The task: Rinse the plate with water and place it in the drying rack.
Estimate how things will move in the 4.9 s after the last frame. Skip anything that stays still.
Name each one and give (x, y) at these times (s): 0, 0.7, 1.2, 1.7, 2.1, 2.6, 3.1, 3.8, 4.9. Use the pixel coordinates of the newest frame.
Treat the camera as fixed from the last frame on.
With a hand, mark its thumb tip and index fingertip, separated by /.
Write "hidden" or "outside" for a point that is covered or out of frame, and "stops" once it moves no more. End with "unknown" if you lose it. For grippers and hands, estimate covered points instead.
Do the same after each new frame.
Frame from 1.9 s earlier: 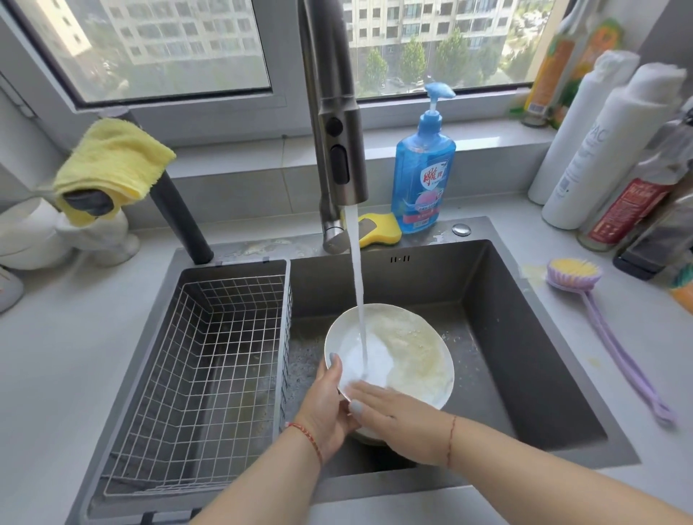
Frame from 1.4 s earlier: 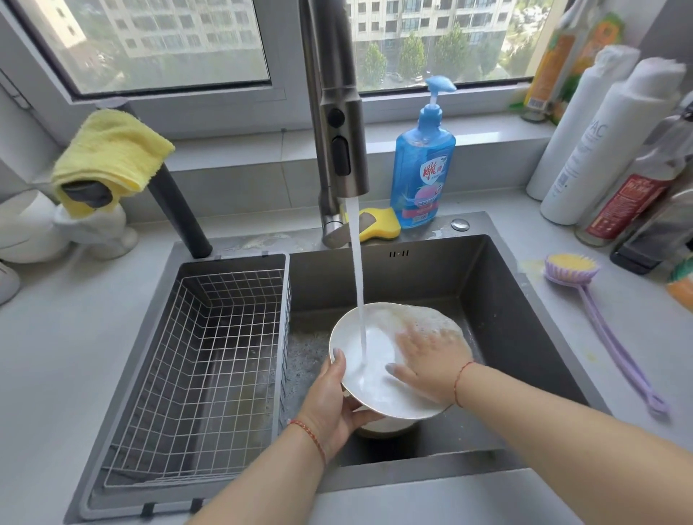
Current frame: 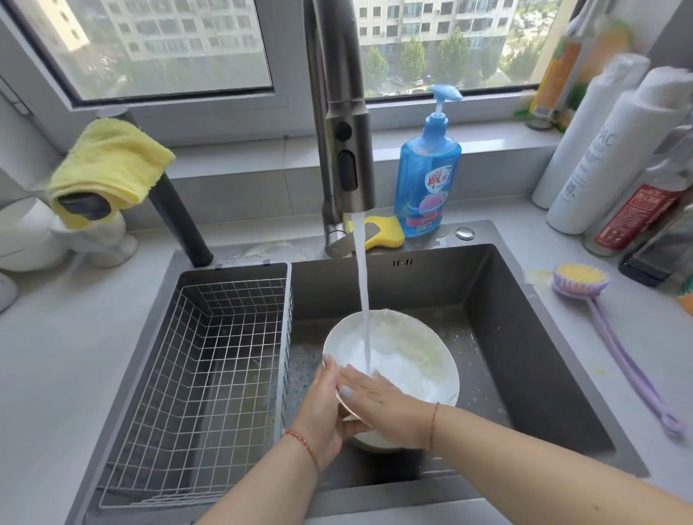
white ceramic plate: (391, 366) (396, 361) (385, 373) (389, 365) (394, 343) (370, 349) (375, 358) (373, 351) (363, 354)
left hand: (329, 350)/(355, 359) (350, 333)/(362, 335) (385, 331)/(368, 335) (338, 305)/(376, 331) (346, 328)/(367, 342) (342, 331)/(352, 330) (357, 356)/(358, 352) (348, 309)/(352, 320) (320, 323)/(352, 331)
right hand: (340, 394)/(328, 367) (388, 427)/(372, 391) (392, 406)/(409, 422) (394, 393)/(390, 385) (414, 351)/(398, 332) (410, 346)/(391, 332) (411, 342)/(398, 334) (377, 386)/(370, 395) (330, 397)/(324, 364)

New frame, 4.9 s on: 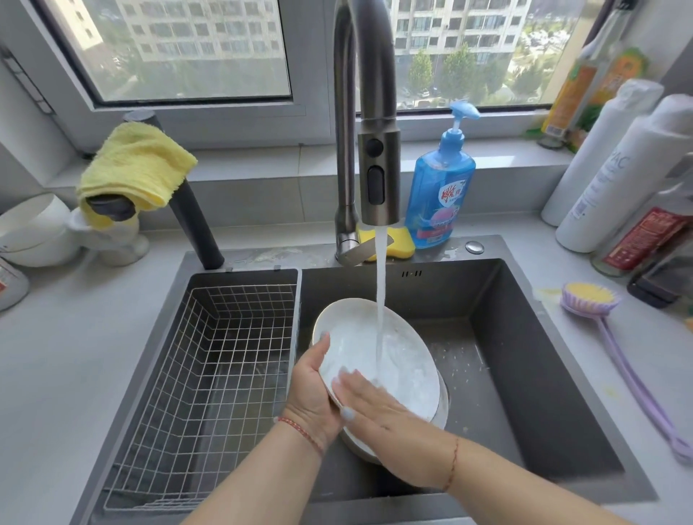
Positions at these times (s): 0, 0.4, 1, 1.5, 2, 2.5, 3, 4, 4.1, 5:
white ceramic plate: (376, 365) (384, 369) (354, 354) (310, 318) (211, 323) (188, 323) (197, 323) (188, 336) stops
white ceramic plate: (401, 424) (401, 424) (401, 424) (401, 424) (401, 424) (401, 424) (401, 424) (401, 424) (401, 424) (392, 396)
left hand: (333, 331)/(365, 341) (338, 337)/(374, 336) (347, 307)/(343, 315) (249, 320)/(296, 300) (146, 302)/(199, 302) (129, 289)/(173, 304) (136, 297)/(180, 302) (122, 293)/(157, 305) (113, 295)/(127, 294) (342, 411)/(339, 409)
right hand: (343, 407)/(336, 373) (365, 351)/(368, 324) (361, 408)/(356, 401) (299, 383)/(302, 367) (196, 346)/(200, 346) (155, 337)/(164, 334) (152, 339)/(167, 337) (177, 381)/(190, 359) (219, 385)/(219, 375) (452, 399)/(450, 386)

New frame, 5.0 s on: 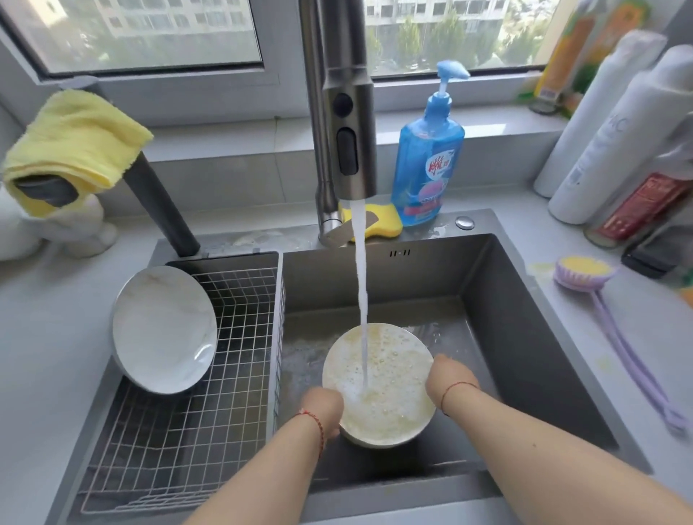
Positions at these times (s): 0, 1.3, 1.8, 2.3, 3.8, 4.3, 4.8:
white ceramic plate: (380, 382) (374, 360) (385, 361) (378, 368) (380, 361) (393, 363) (395, 333)
left hand: (330, 398)/(328, 396) (318, 348)/(355, 358) (321, 346)/(366, 361) (318, 348)/(346, 353) (375, 343)/(369, 348) (347, 285)/(365, 304) (337, 310)/(353, 314)
right hand: (444, 380)/(441, 367) (422, 353)/(426, 339) (339, 387)/(318, 355) (403, 398)/(404, 366) (383, 398)/(373, 400) (410, 388)/(396, 368) (453, 330)/(426, 308)

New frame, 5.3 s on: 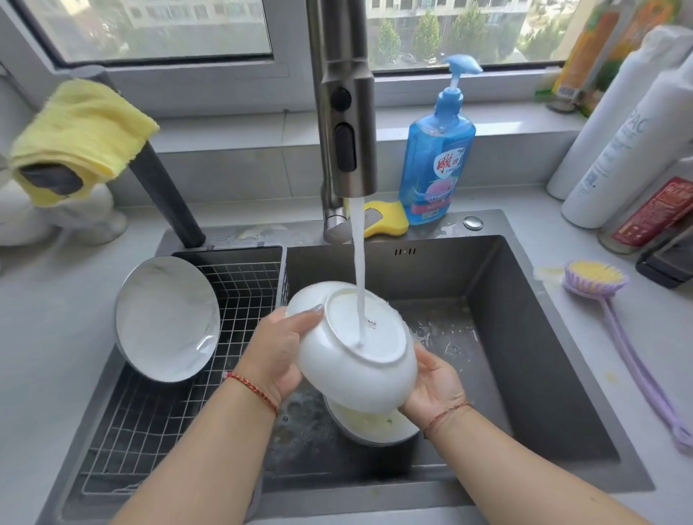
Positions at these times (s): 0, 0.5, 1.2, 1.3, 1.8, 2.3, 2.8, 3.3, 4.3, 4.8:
white ceramic plate: (352, 346) (403, 381) (418, 373) (415, 372) (383, 367) (368, 357) (366, 356) (345, 359) (244, 299) (199, 309)
left hand: (325, 314)/(324, 308) (356, 363)/(365, 362) (358, 350)/(354, 355) (356, 343)/(347, 350) (325, 333)/(362, 347) (311, 331)/(335, 322) (301, 323)/(325, 320) (294, 321)/(303, 310) (84, 301)/(174, 283) (28, 314)/(102, 300)
right hand: (396, 347)/(376, 330) (461, 369)/(427, 351) (446, 357)/(431, 346) (420, 372)/(416, 356) (343, 399)/(321, 376) (371, 356)/(375, 318) (311, 383)/(300, 348) (360, 394)/(361, 375) (204, 332)/(213, 337) (165, 326)/(175, 329)

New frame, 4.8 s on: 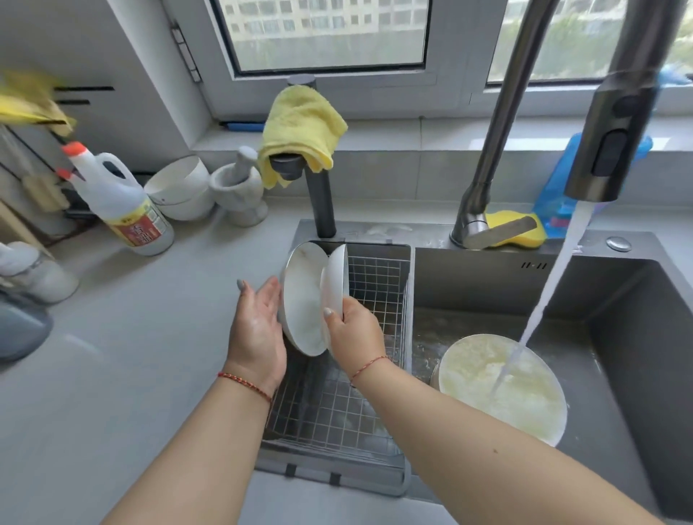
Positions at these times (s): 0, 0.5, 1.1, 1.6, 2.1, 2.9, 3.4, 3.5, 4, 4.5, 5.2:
white ceramic plate: (336, 294) (313, 294) (315, 299) stops
white ceramic plate: (501, 392) (501, 392) (501, 392) (501, 392) (496, 394) (503, 394) (506, 366) (504, 358) (516, 361) (503, 371) (522, 373)
left hand: (240, 277)/(276, 274) (232, 277)/(271, 275) (250, 278)/(277, 268) (444, 335)/(463, 354) (453, 356)/(460, 378) (445, 356)/(454, 373) (455, 346)/(476, 357) (458, 340)/(471, 344) (460, 333)/(478, 346) (464, 336)/(474, 347) (455, 317)/(460, 344)
right hand: (327, 304)/(328, 309) (292, 289)/(302, 311) (314, 299)/(314, 288) (519, 401)/(537, 425) (569, 409)/(558, 403) (575, 409)/(574, 407) (571, 385)/(589, 395) (576, 369)/(589, 382) (490, 374)/(456, 360) (544, 388)/(524, 370) (533, 393)/(529, 387)

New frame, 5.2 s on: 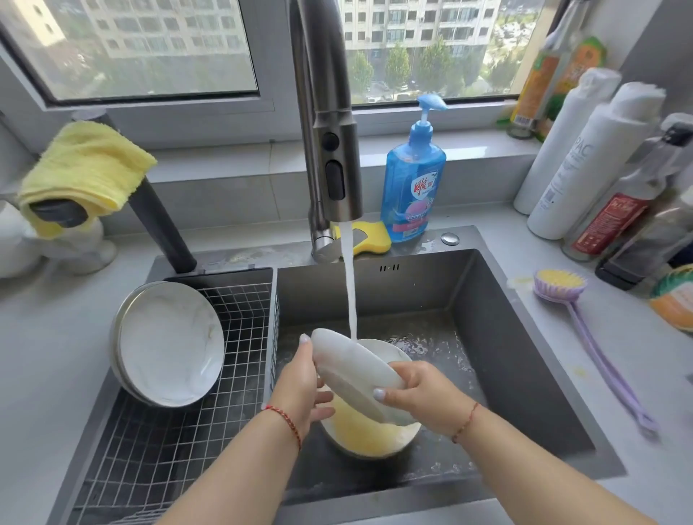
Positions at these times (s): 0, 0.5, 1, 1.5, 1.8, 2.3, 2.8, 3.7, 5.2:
white ceramic plate: (364, 376) (353, 349) (384, 380) (365, 377) (346, 375) (323, 347) (297, 338) (199, 325) (161, 342)
left hand: (304, 335)/(322, 358) (295, 350)/(299, 366) (304, 359)/(325, 374) (307, 370)/(317, 389) (297, 346)/(331, 367) (286, 363)/(286, 325) (265, 289)/(275, 294) (89, 332)/(120, 318) (60, 343)/(97, 325)
right hand: (366, 394)/(366, 388) (375, 335)/(366, 328) (438, 370)/(410, 354) (382, 377)/(370, 363) (339, 403)/(340, 400) (351, 425)/(319, 379) (315, 405)/(298, 374) (195, 350)/(192, 343) (122, 356)/(114, 365)

